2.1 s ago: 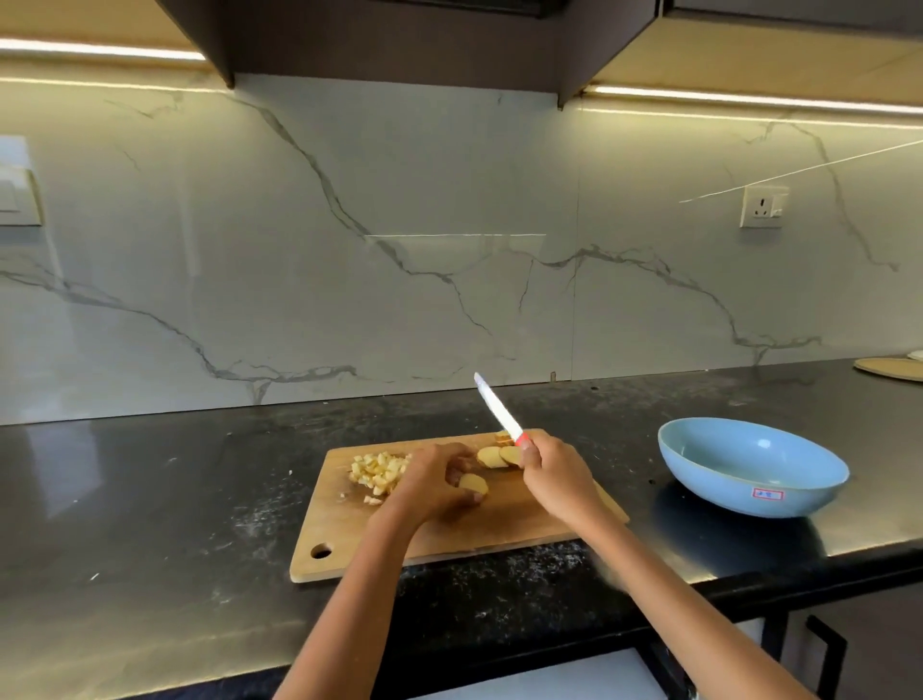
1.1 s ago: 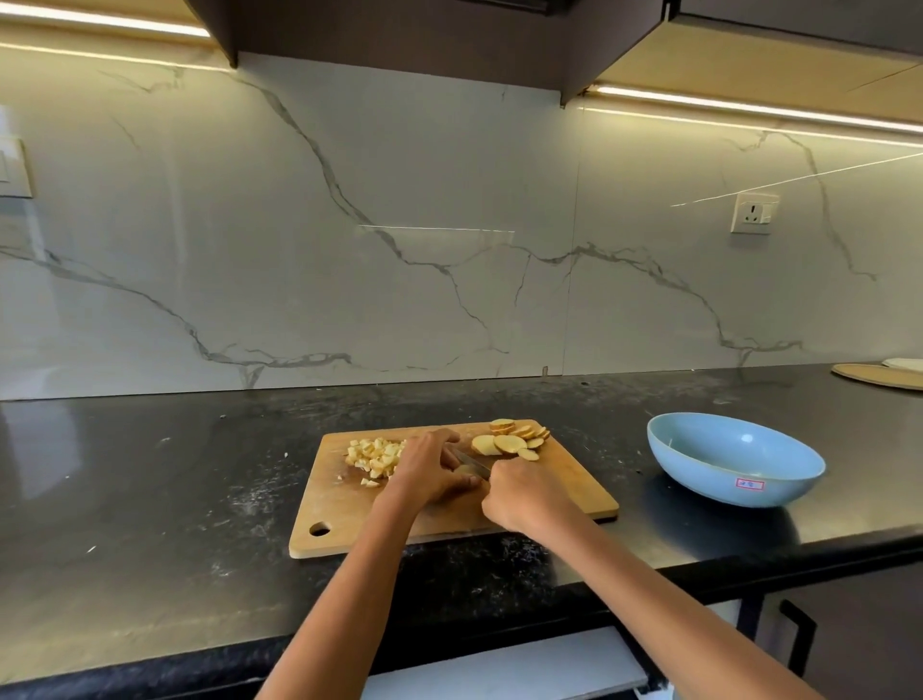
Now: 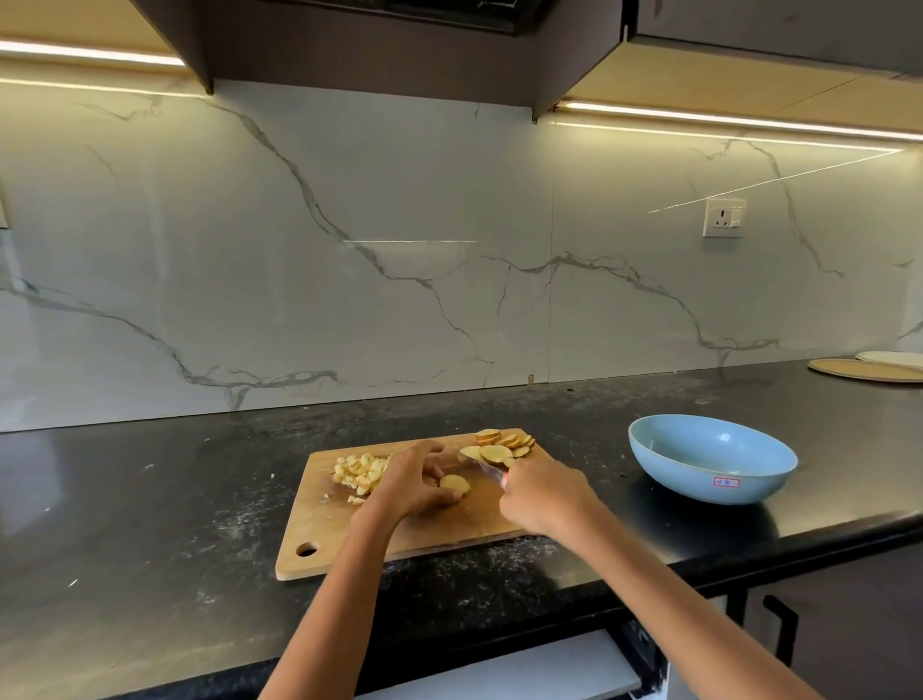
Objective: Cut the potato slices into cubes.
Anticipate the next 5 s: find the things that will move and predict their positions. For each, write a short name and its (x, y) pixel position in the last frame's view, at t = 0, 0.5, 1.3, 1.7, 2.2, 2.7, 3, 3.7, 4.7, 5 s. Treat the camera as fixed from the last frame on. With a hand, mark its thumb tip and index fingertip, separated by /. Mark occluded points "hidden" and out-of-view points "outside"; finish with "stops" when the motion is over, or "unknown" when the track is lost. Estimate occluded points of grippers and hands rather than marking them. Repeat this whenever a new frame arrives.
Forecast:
red-handled knife: (495, 472) (473, 487) (523, 511) (481, 485) (465, 492) (499, 513) (525, 486) (503, 494) (499, 509) (505, 499)
left hand: (462, 492)/(445, 443) (459, 488)/(440, 444) (460, 490)/(464, 476) (451, 488)/(439, 459) (450, 490)/(439, 457) (449, 486)/(467, 462) (447, 483)/(471, 469) (466, 492)/(467, 468) stops
right hand: (514, 486)/(521, 505) (492, 497)/(493, 508) (549, 514)/(557, 526) (494, 494)/(501, 505) (481, 510)/(484, 513) (524, 530)/(526, 538) (549, 498)/(560, 512) (516, 501)/(521, 507) (513, 534)/(513, 535) (525, 516)/(522, 519)

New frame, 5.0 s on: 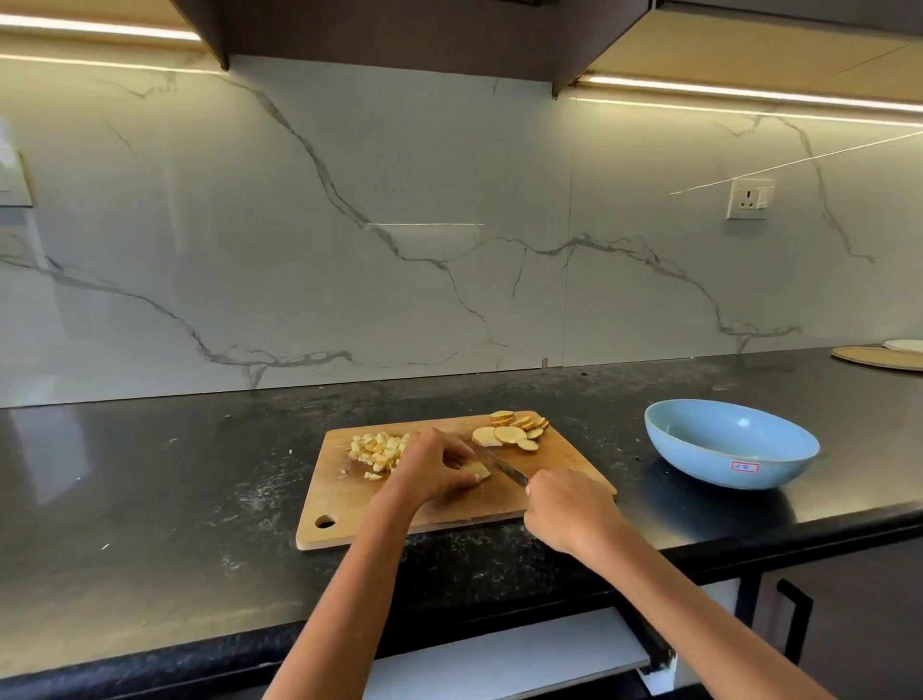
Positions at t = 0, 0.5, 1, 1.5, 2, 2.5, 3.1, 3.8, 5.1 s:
red-handled knife: (519, 479) (492, 480) (508, 491) (501, 473) (497, 477) (496, 493) (516, 472) (516, 404) (544, 363)
left hand: (478, 472)/(476, 452) (474, 472)/(474, 460) (473, 472)/(473, 465) (465, 471)/(467, 462) (471, 469)/(470, 461) (469, 468)/(467, 465) (452, 454)/(458, 447) (512, 463)/(516, 447) (456, 419)/(462, 412)
right hand: (539, 496)/(537, 499) (508, 500)/(506, 497) (520, 514)/(522, 517) (517, 489)/(518, 492) (511, 490)/(513, 493) (508, 517)/(508, 513) (528, 478)/(530, 490) (520, 410)/(518, 434) (547, 374)/(534, 394)

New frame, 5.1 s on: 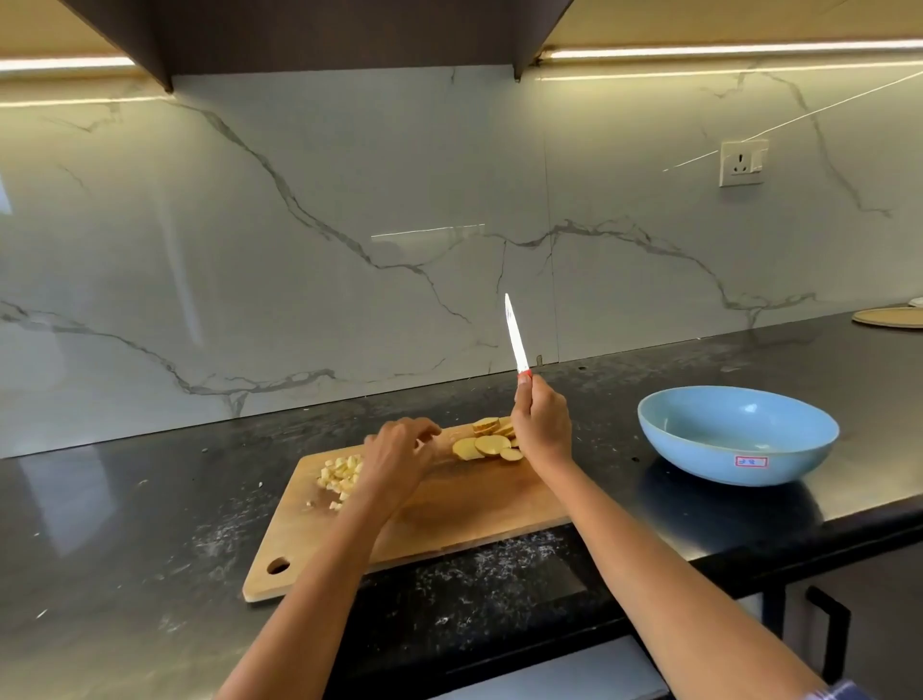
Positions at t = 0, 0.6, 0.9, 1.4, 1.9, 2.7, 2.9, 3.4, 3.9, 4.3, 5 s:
red-handled knife: (522, 362) (523, 357) (523, 361) (501, 432) (489, 475) (519, 501) (536, 501) (486, 474) (477, 483) (534, 512) (476, 483)
potato slice: (492, 445) (476, 428) (469, 475) (464, 480) stops
left hand: (430, 433)/(438, 424) (466, 422)/(471, 412) (458, 455)/(466, 446) (479, 485)/(459, 433) (473, 489)/(451, 436) (478, 488)/(487, 469) (479, 490)/(486, 471) (465, 486)/(445, 432) (466, 489)/(455, 441) (465, 488)/(472, 467) (460, 488)/(447, 446)
right hand: (525, 374)/(515, 398) (526, 368)/(516, 393) (527, 372)/(516, 396) (506, 435)/(504, 462) (501, 472)/(512, 485) (537, 516)/(545, 530) (557, 499)/(580, 520) (497, 478)/(512, 495) (492, 505)/(500, 502) (557, 518)/(567, 535) (492, 500)/(500, 506)

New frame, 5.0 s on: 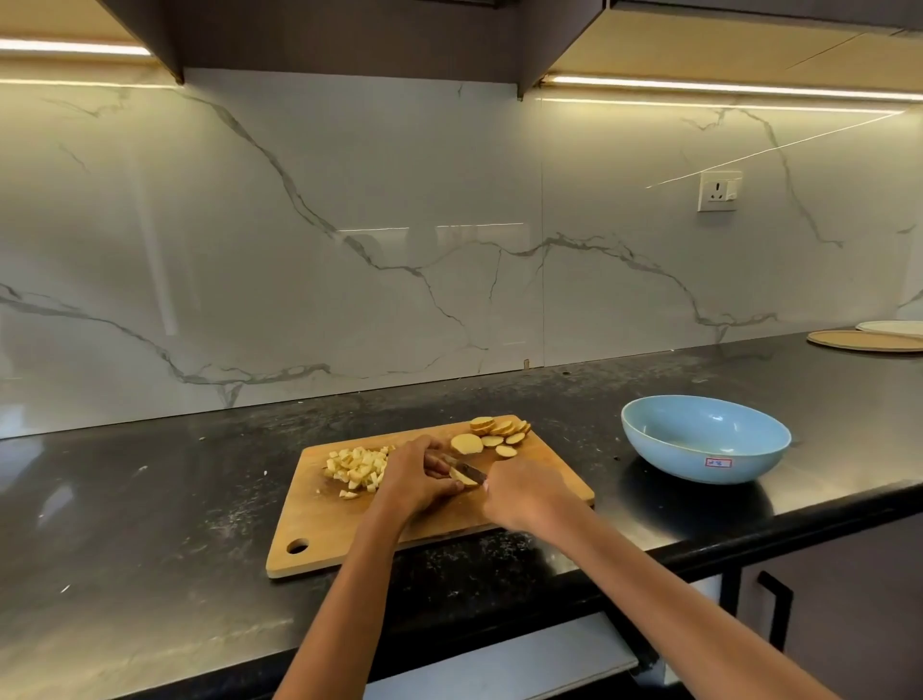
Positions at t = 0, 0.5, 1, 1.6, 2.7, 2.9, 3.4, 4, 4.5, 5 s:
red-handled knife: (477, 476) (496, 499) (515, 489) (532, 462) (509, 490) (504, 491) (521, 496) (492, 497) (513, 493) (492, 498)
left hand: (461, 481)/(448, 443) (461, 481)/(450, 441) (480, 490)/(481, 445) (466, 473)/(482, 463) (478, 488)/(472, 465) (478, 490)/(473, 471) (478, 490)/(473, 479) (475, 492)/(470, 481) (476, 493)/(470, 485) (469, 492)/(465, 487)
right hand: (493, 492)/(498, 498) (512, 527)/(514, 532) (528, 495)/(538, 515) (540, 462)/(555, 480) (519, 500)/(526, 503) (511, 509)/(517, 510) (536, 522)/(534, 524) (504, 520)/(506, 510) (525, 521)/(526, 519) (501, 516)/(508, 513)

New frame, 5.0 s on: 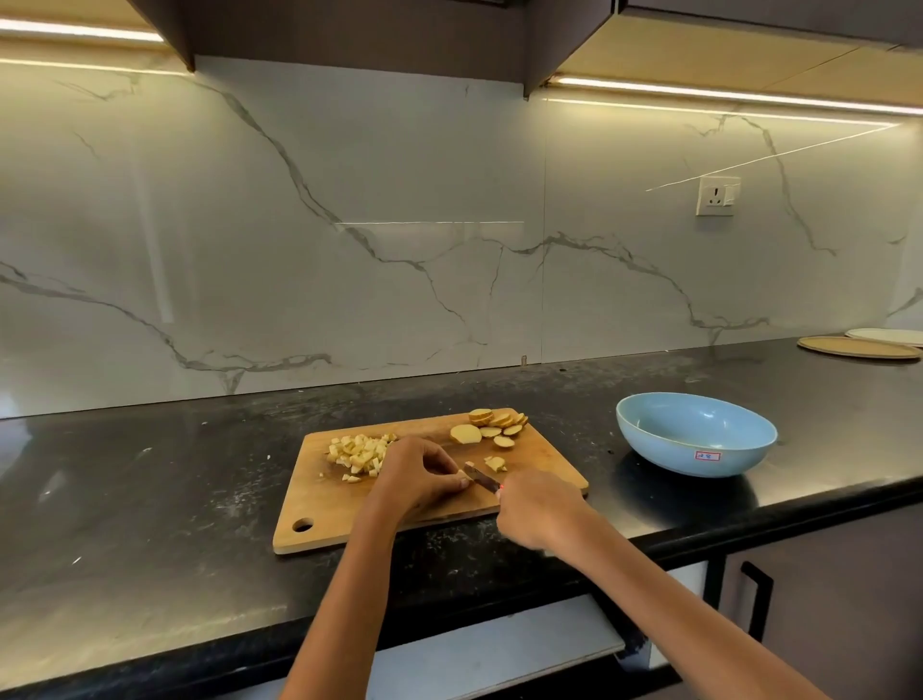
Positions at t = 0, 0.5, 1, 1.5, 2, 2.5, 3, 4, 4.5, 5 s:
red-handled knife: (490, 485) (498, 493) (485, 483) (482, 484) (501, 485) (505, 476) (515, 469) (532, 412) (467, 379) (452, 412)
potato slice: (470, 471) (474, 473) (465, 473) (466, 474) (462, 474) (470, 473) (470, 473) (490, 460) (410, 458) hidden
left hand: (468, 479)/(464, 474) (470, 479)/(463, 475) (457, 477)/(456, 468) (456, 477)/(455, 471) (449, 473)/(454, 465) (441, 468)/(471, 406) (452, 444)/(443, 407) (509, 457)/(515, 451) (404, 415)/(408, 418) (406, 390)/(387, 389)
right hand: (499, 502)/(506, 500) (511, 524)/(510, 516) (495, 502)/(502, 506) (493, 500)/(497, 517) (516, 513)/(513, 509) (518, 493)/(518, 481) (524, 481)/(526, 476) (538, 416)/(541, 442) (475, 387)/(476, 404) (463, 413)/(470, 423)

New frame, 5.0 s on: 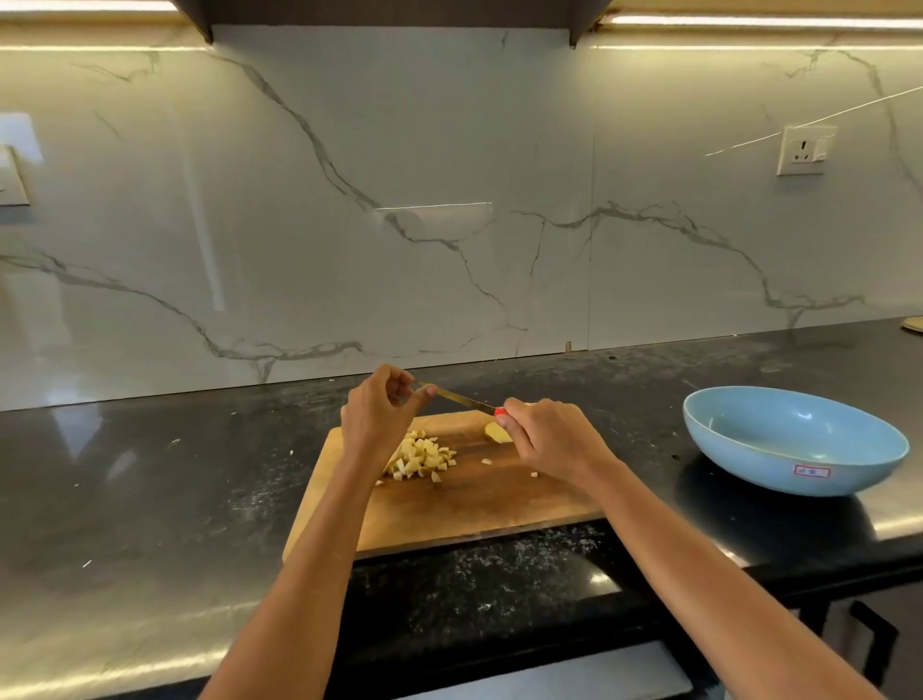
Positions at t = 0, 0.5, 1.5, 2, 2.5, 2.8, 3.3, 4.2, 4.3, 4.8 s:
red-handled knife: (486, 408) (516, 379) (544, 367) (541, 369) (544, 372) (546, 408) (548, 436) (555, 463) (554, 463) (533, 471)
potato slice: (498, 432) (498, 432) (498, 432) (506, 432) (511, 459) (512, 459) (516, 467) (520, 475) (521, 474) (501, 464)
left hand: (435, 383)/(413, 382) (461, 417)/(466, 409) (434, 450)/(453, 447) (489, 437)/(522, 408) (528, 477)/(509, 446) (505, 464)/(515, 432) (496, 464)/(520, 429) (530, 483)/(527, 436) (534, 479)/(527, 435) (512, 469)/(494, 432)
right hand: (499, 410)/(508, 421) (525, 388)/(532, 409) (550, 375)/(547, 399) (547, 374)/(542, 394) (548, 379)/(544, 397) (551, 414)/(542, 430) (555, 435)/(557, 456) (563, 464)/(566, 479) (560, 464)/(564, 481) (541, 481)/(548, 488)

